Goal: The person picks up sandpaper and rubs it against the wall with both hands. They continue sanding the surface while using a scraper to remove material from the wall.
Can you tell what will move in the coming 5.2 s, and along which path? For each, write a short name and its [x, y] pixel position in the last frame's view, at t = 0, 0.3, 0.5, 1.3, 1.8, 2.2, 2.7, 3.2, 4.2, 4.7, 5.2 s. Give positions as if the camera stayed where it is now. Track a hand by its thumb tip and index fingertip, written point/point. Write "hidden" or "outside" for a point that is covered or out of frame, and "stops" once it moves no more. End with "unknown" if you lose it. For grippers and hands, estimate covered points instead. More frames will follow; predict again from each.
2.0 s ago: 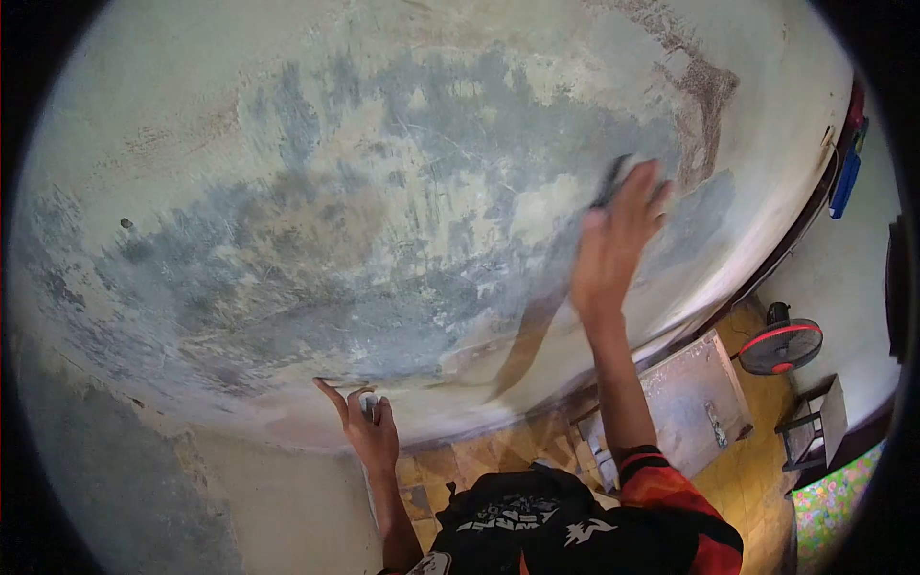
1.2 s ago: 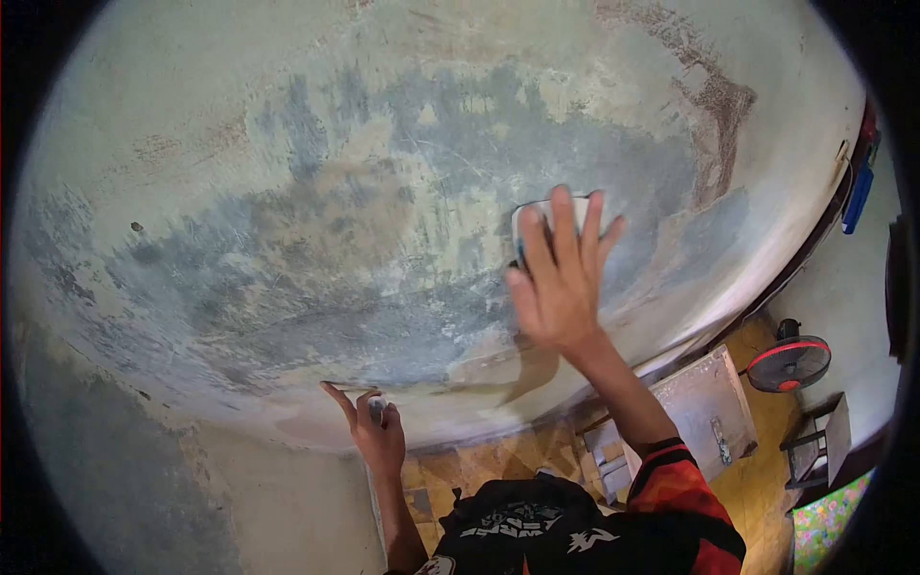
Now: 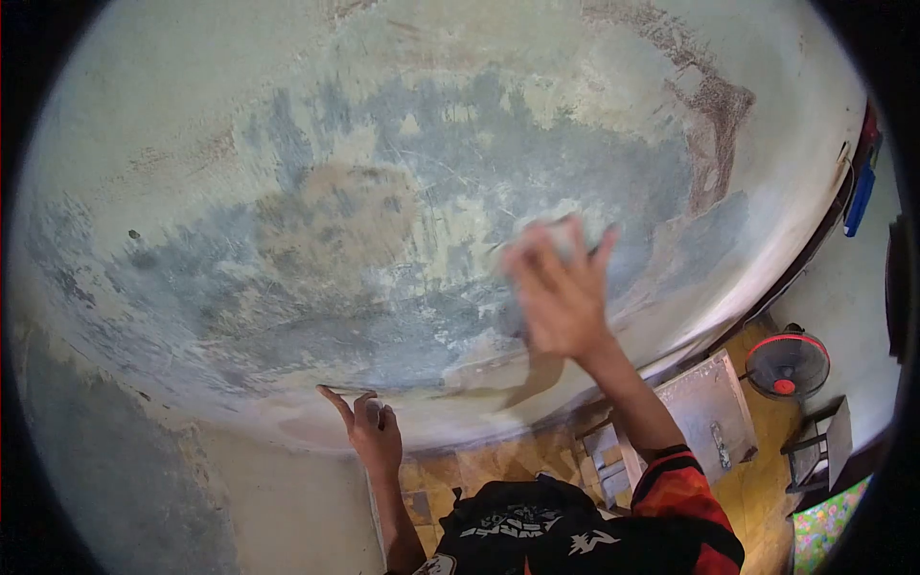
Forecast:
sandpaper piece with blue-printed white back: [543, 241] [554, 241] [532, 248] [609, 196] [518, 256] [554, 227] [583, 221] [586, 214] [563, 234] [552, 244] [450, 326]
right hand: [528, 291]/[514, 247] [520, 288]/[523, 232] [519, 283]/[532, 219] [551, 243]/[583, 174] [483, 305]/[491, 241] [541, 278]/[542, 218] [561, 251]/[563, 204] [562, 251]/[555, 228] [540, 266]/[524, 245] [552, 269]/[534, 241] [482, 352]/[452, 335]

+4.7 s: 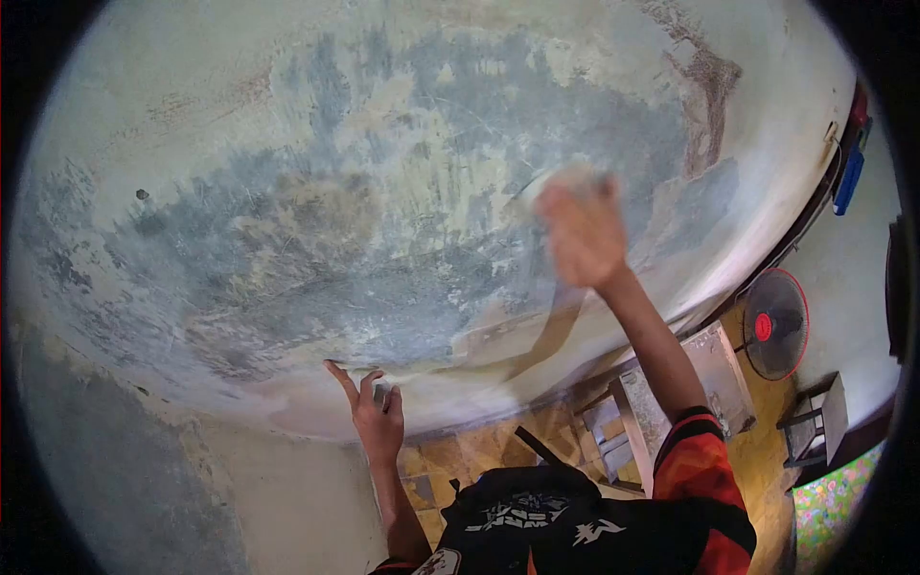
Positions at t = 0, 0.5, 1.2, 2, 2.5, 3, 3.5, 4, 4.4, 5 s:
sandpaper piece with blue-printed white back: [563, 198] [465, 283] [429, 406] [332, 327] [373, 152] [536, 168] [474, 196] [502, 201] [552, 228] [581, 198]
red sandpaper piece with white back: [381, 392] [375, 397] [437, 451] [528, 351] [654, 243] [672, 224] [670, 226] stops
left hand: [393, 389]/[382, 373] [392, 393]/[381, 379] [430, 434]/[431, 400] [352, 335]/[292, 305] [434, 144]/[321, 127] [603, 231]/[564, 178] [518, 220]/[453, 181] [533, 232]/[484, 187] [551, 258]/[530, 208] [575, 229]/[561, 172]
right hand: [563, 223]/[548, 195] [497, 309]/[469, 291] [451, 450]/[443, 418] [528, 364]/[521, 354] [650, 262]/[644, 240] [666, 241]/[659, 220] [664, 240]/[657, 217] [664, 237]/[654, 224] [666, 242]/[655, 233] [665, 238]/[651, 226]

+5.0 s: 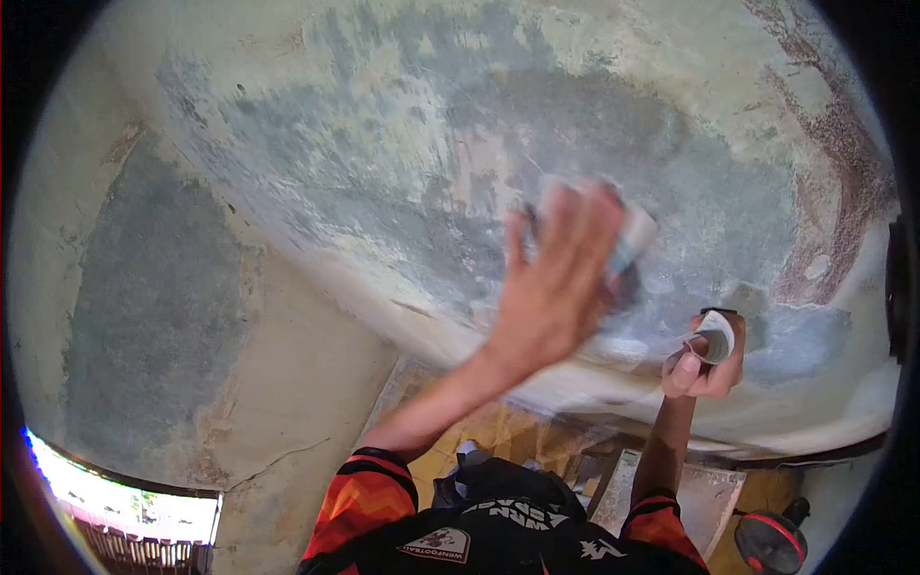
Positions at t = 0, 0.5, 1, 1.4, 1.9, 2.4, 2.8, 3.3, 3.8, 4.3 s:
sandpaper piece with blue-printed white back: [615, 237] [521, 153] [581, 242] [588, 266] [459, 250] [384, 172] [286, 123] [367, 123] [319, 97] [405, 124]
red sandpaper piece with white back: [710, 338] [711, 335] [709, 333] [710, 335] [708, 332] [709, 312] [689, 307] [657, 296] stops
left hand: [599, 269]/[594, 193] [599, 271]/[597, 193] [567, 282]/[555, 217] [558, 297]/[565, 222] [476, 275]/[443, 233] [403, 206]/[369, 158] [332, 143]/[291, 104] [400, 164]/[373, 97] [362, 126]/[313, 72] [429, 171]/[391, 91]
right hand: [697, 349]/[704, 326] [694, 351]/[711, 315] [692, 353]/[714, 308] [693, 353]/[714, 313] [694, 351]/[706, 312] [688, 331]/[719, 302] [668, 328]/[692, 301] [637, 319]/[654, 300] stops

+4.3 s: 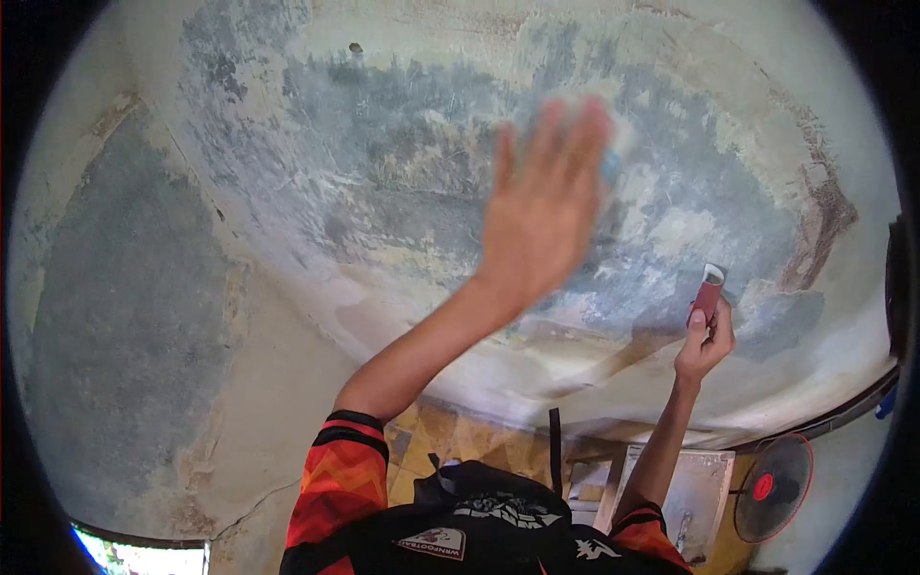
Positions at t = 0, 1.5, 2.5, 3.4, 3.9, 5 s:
sandpaper piece with blue-printed white back: [589, 147] [631, 303] [373, 367] [344, 377] [347, 383] [309, 329]
red sandpaper piece with white back: [707, 293] [702, 315] [516, 138] [332, 130] [283, 59] [311, 77]
left hand: [595, 190]/[593, 116] [617, 342]/[634, 295] [368, 370]/[373, 367] [341, 379]/[346, 377] [344, 384]/[348, 380] [305, 335]/[313, 328]
right hand: [702, 306]/[705, 295] [699, 337]/[691, 316] [526, 156]/[529, 128] [316, 189]/[319, 125] [286, 113]/[272, 54] [317, 127]/[290, 80]

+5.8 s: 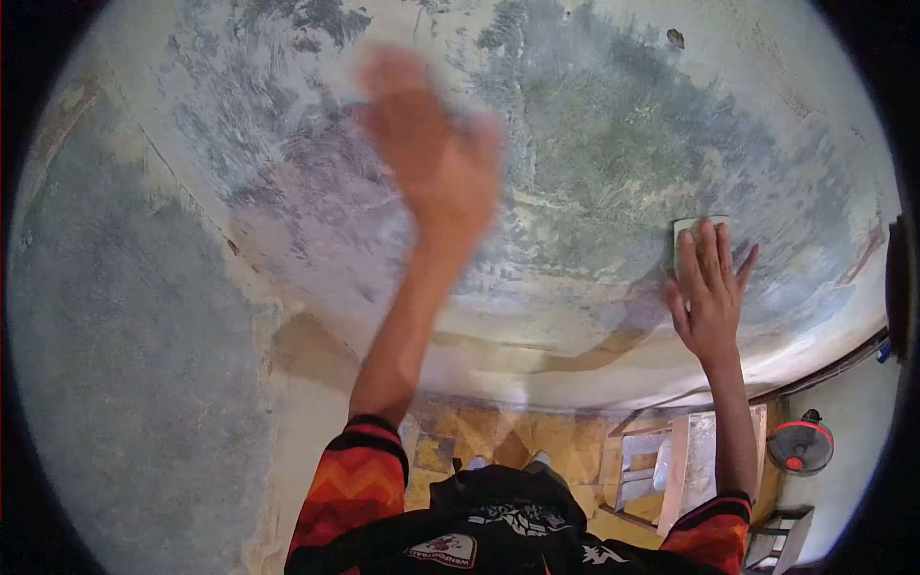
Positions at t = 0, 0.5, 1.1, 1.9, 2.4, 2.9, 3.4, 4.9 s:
sandpaper piece with blue-printed white back: [394, 212] [479, 63] [310, 22] [289, 174] [290, 226] [316, 205] [351, 179] [367, 135]
left hand: [496, 116]/[404, 59] [592, 157]/[528, 46] [449, 74]/outside [269, 156]/[221, 161] [328, 217]/[277, 225] [374, 223]/[317, 223] [413, 199]/[334, 160] [470, 183]/[373, 96]
right hand: [677, 280]/[684, 233] [675, 271]/[691, 229] [676, 269]/[693, 228] [677, 265]/[701, 225] [678, 262]/[707, 221] [678, 263]/[710, 222] [679, 264]/[711, 225] [686, 262]/[715, 222]

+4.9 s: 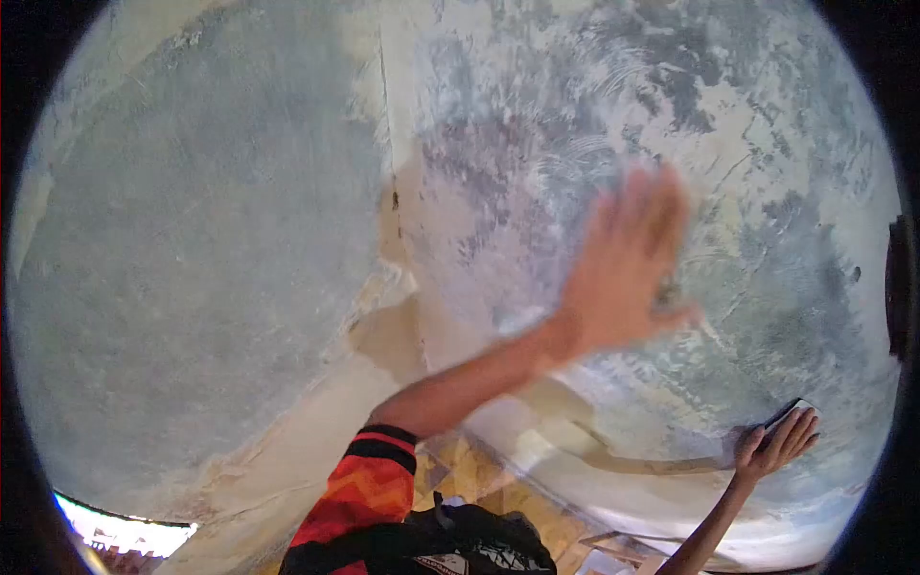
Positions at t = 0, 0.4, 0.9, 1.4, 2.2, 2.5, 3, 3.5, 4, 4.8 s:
sandpaper piece with blue-printed white back: [640, 208] [664, 113] outside hidden hidden outside [659, 83] [479, 4] [500, 55] [527, 139]
red sandpaper piece with white back: [788, 417] [793, 419] [795, 420] [794, 420] [795, 423] [796, 424] [795, 416] [794, 416] [800, 418] [806, 424]
left hand: [692, 299]/[665, 182] [688, 114]/[595, 2] [785, 86]/outside outside [698, 21]/outside outside [675, 116]/[613, 16] [558, 37]/outside outside [565, 139]/[505, 88]
right hand: [767, 427]/[801, 405] [765, 429]/[800, 408] [764, 429]/[796, 408] [766, 430]/[799, 408] [765, 430]/[796, 408] [763, 431]/[796, 411] [767, 431]/[798, 411] [767, 431]/[798, 410] [774, 442]/[797, 415] [782, 458]/[798, 427]

